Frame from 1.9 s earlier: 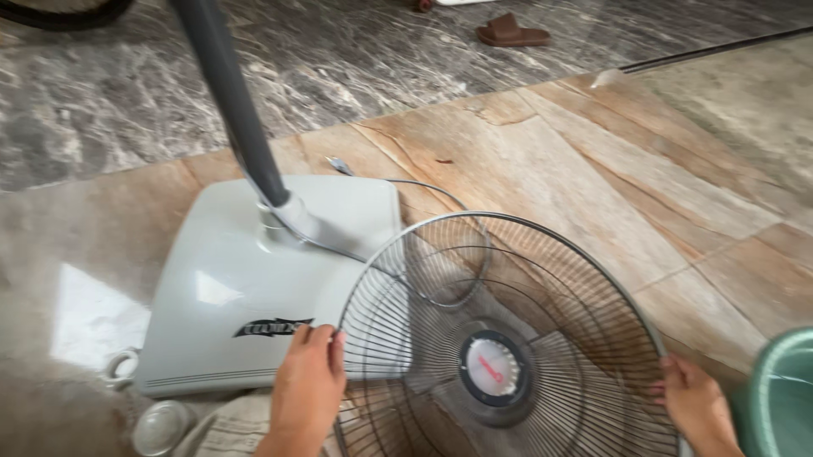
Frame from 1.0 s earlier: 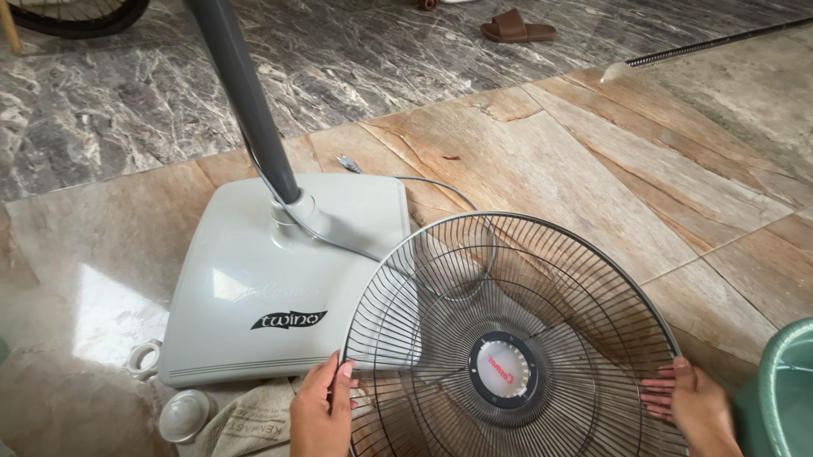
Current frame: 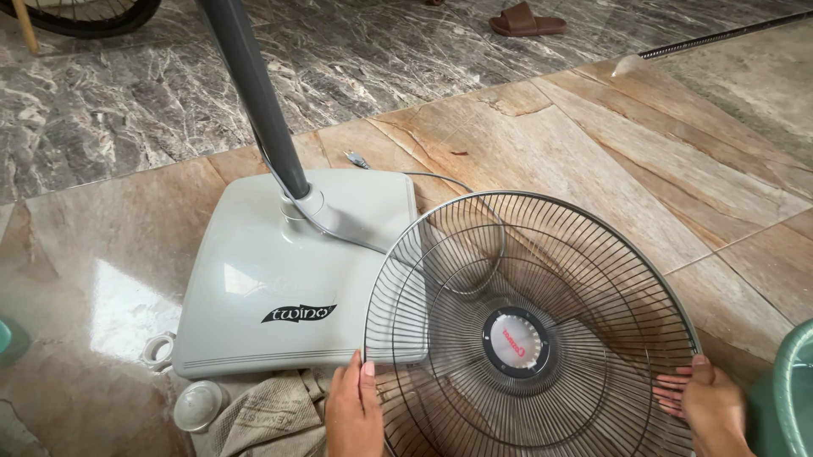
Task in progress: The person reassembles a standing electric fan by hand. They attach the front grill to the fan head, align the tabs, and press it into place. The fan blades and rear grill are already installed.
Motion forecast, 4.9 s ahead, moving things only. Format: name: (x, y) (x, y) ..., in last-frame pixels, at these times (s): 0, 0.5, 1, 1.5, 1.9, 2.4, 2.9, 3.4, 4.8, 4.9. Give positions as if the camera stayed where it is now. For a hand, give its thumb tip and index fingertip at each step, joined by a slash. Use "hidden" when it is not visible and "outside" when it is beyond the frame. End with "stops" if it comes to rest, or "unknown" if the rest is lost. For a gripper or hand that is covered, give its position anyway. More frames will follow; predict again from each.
black wire fan grill: (517, 340) (518, 330) (521, 307) (517, 289) (518, 285) (522, 281) (527, 269) (529, 264) (529, 257) (532, 245)
gray plastic rim ring: (531, 343) (533, 334) (538, 313) (532, 298) (535, 296) (538, 293) (543, 281) (543, 274) (542, 258) (568, 236)
left hand: (367, 363)/(358, 350) (371, 346)/(363, 341) (379, 304)/(383, 306) (382, 288)/(384, 302) (394, 297)/(391, 313) (402, 309)/(397, 315) (409, 297)/(406, 298) (409, 292)/(414, 294) (484, 351)/(484, 360) (481, 342)/(481, 354)
right hand: (699, 357)/(677, 370) (700, 360)/(675, 373) (695, 355)/(674, 368) (684, 343)/(664, 355) (683, 345)/(661, 356) (682, 346)/(663, 355) (684, 347)/(659, 354) (683, 345)/(654, 352) (675, 340)/(649, 344) (675, 338)/(650, 342)

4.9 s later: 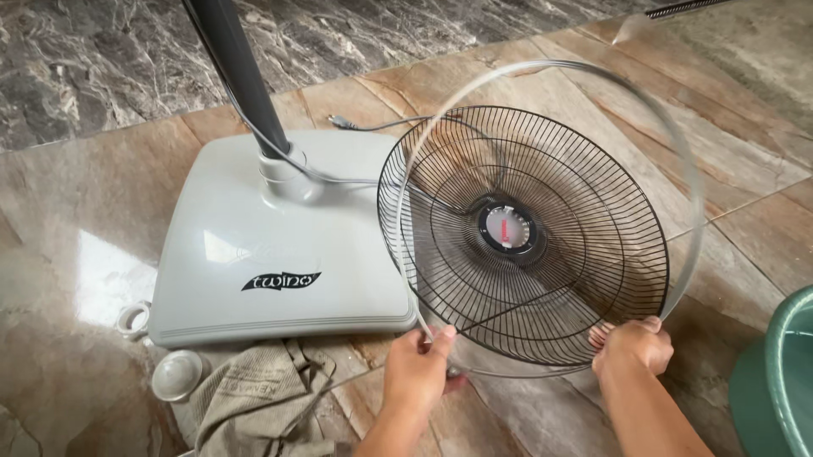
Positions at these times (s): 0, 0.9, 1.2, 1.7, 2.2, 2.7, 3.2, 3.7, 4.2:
black wire fan grill: (509, 228) (511, 232) (520, 236) (535, 253) stops
gray plastic rim ring: (549, 220) (530, 239) (538, 241) (556, 265) (546, 271) (545, 269) (556, 269) (559, 261) (551, 252)
left hand: (447, 335)/(448, 346) (439, 304)/(430, 317) (442, 313)/(443, 329) (467, 339)/(440, 324) (427, 305)/(388, 264) (405, 289)/(385, 277) (399, 267)/(382, 240) (400, 246)/(381, 217) (415, 177)/(408, 177)
right hand: (658, 333)/(631, 335) (663, 320)/(656, 327) (657, 328)/(660, 328) (690, 328)/(689, 328) (685, 318)/(691, 317) (698, 306)/(692, 307) (698, 258)/(715, 253) (681, 215)/(688, 211) (680, 206)/(680, 208)

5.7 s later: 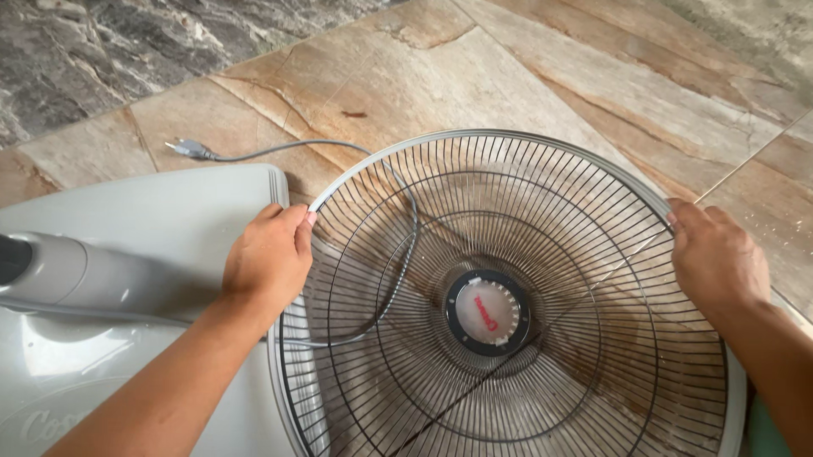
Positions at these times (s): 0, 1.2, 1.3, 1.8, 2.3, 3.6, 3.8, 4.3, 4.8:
gray plastic rim ring: (508, 324) (512, 325) (512, 322) (511, 314) (514, 314) (493, 331) (488, 333) (493, 335) (489, 328)
left hand: (309, 218)/(306, 225) (312, 222)/(308, 234) (311, 220)/(308, 230) (312, 209)/(311, 221) (319, 215)/(317, 224) (302, 245)/(297, 244) (299, 259)/(291, 244) (316, 373)/(293, 361) (335, 368)/(330, 371)
right hand: (677, 223)/(670, 206) (668, 213)/(667, 197) (668, 212)/(667, 200) (657, 199)/(655, 193) (661, 213)/(662, 208) (703, 260)/(677, 284) (708, 262)/(686, 281) (697, 281)/(681, 296) (706, 294)/(691, 302)

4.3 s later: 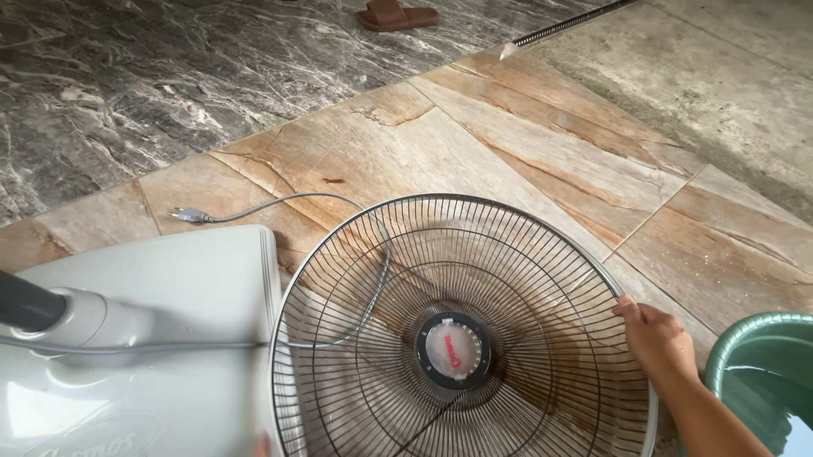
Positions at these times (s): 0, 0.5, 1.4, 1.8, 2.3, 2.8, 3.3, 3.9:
black wire fan grill: (453, 349) (452, 338) (462, 265) stops
gray plastic rim ring: (464, 358) (460, 351) (471, 277) (471, 278) (475, 285) (476, 283) (472, 281) (472, 274)
left hand: (307, 403)/(285, 395) (324, 397)/(319, 402) (334, 304)/(324, 305) (329, 320)/(331, 331) (337, 328)/(335, 334) (349, 343)/(350, 361) (358, 354)/(357, 365) (396, 374)/(394, 382)
right hand: (625, 300)/(617, 315) (633, 310)/(626, 319) (626, 320)/(616, 330) (627, 319)/(609, 332) (632, 328)/(613, 338) (625, 330)/(617, 336) (597, 369)/(616, 376) (557, 387)/(583, 376)

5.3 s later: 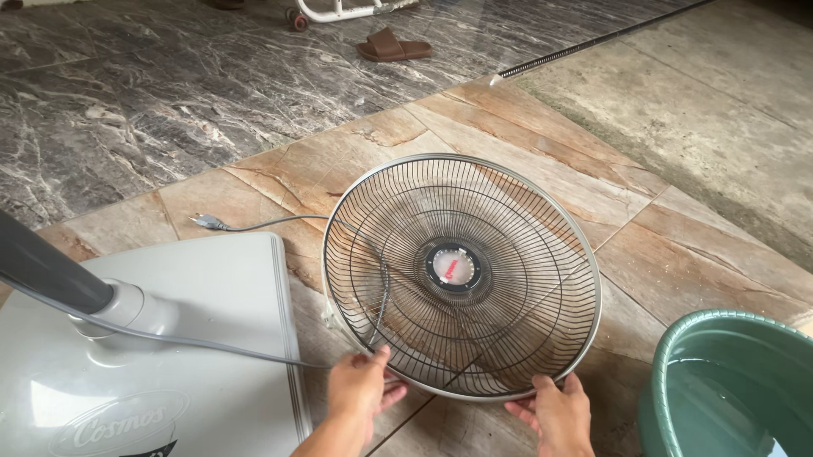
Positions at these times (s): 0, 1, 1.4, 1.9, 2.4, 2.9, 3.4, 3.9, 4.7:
black wire fan grill: (453, 268) (457, 272) (457, 272) (454, 269) (450, 272) (431, 339) (432, 344) (435, 343) (436, 355)
gray plastic rim ring: (461, 277) (463, 281) (467, 282) (463, 281) (462, 286) (439, 339) (439, 343) (441, 342) (440, 351)
left hand: (384, 348)/(379, 360) (347, 322)/(345, 327) (350, 314)/(323, 294) (331, 283)/(327, 269) (324, 273)/(316, 255) (300, 256)/(300, 243) (309, 241)/(312, 253) (318, 239)/(317, 243) (375, 223)/(373, 221)
right hand: (540, 378)/(543, 370) (572, 366)/(590, 347) (577, 361)/(600, 344) (579, 357)/(586, 333) (580, 361)/(583, 337) (606, 385)/(607, 348) (598, 376)/(602, 341) (603, 374)/(609, 345) (558, 292)/(574, 282)

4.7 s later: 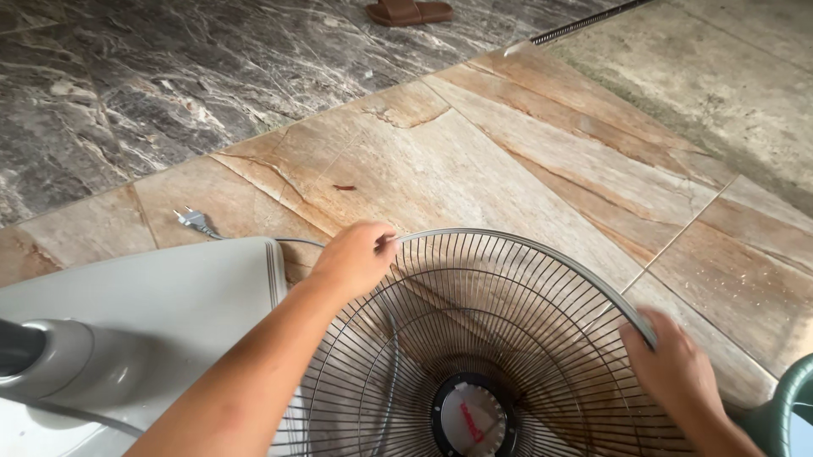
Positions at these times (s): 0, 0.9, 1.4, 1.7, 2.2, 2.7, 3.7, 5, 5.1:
black wire fan grill: (471, 409) (486, 403) (496, 428) (503, 433) (502, 447) (502, 456) (552, 447) (502, 402) (500, 408)
gray plastic rim ring: (476, 404) (486, 395) (496, 422) (503, 427) (524, 446) outside (574, 430) (517, 426) (513, 435)
left hand: (396, 242)/(393, 237) (411, 243)/(409, 245) (389, 290)/(383, 291) (364, 302)/(358, 308) (365, 316)/(359, 313) (357, 320)/(358, 319) (411, 304)/(407, 301) (335, 322)/(340, 336) (326, 319)/(337, 320)
right hand: (626, 328)/(643, 313) (573, 266)/(578, 266) (609, 321)/(626, 327) (618, 317)/(634, 324) (637, 313)/(644, 322) (649, 311)/(654, 302) (715, 325)/(733, 318) (711, 410)/(692, 408) (731, 420)/(706, 408)

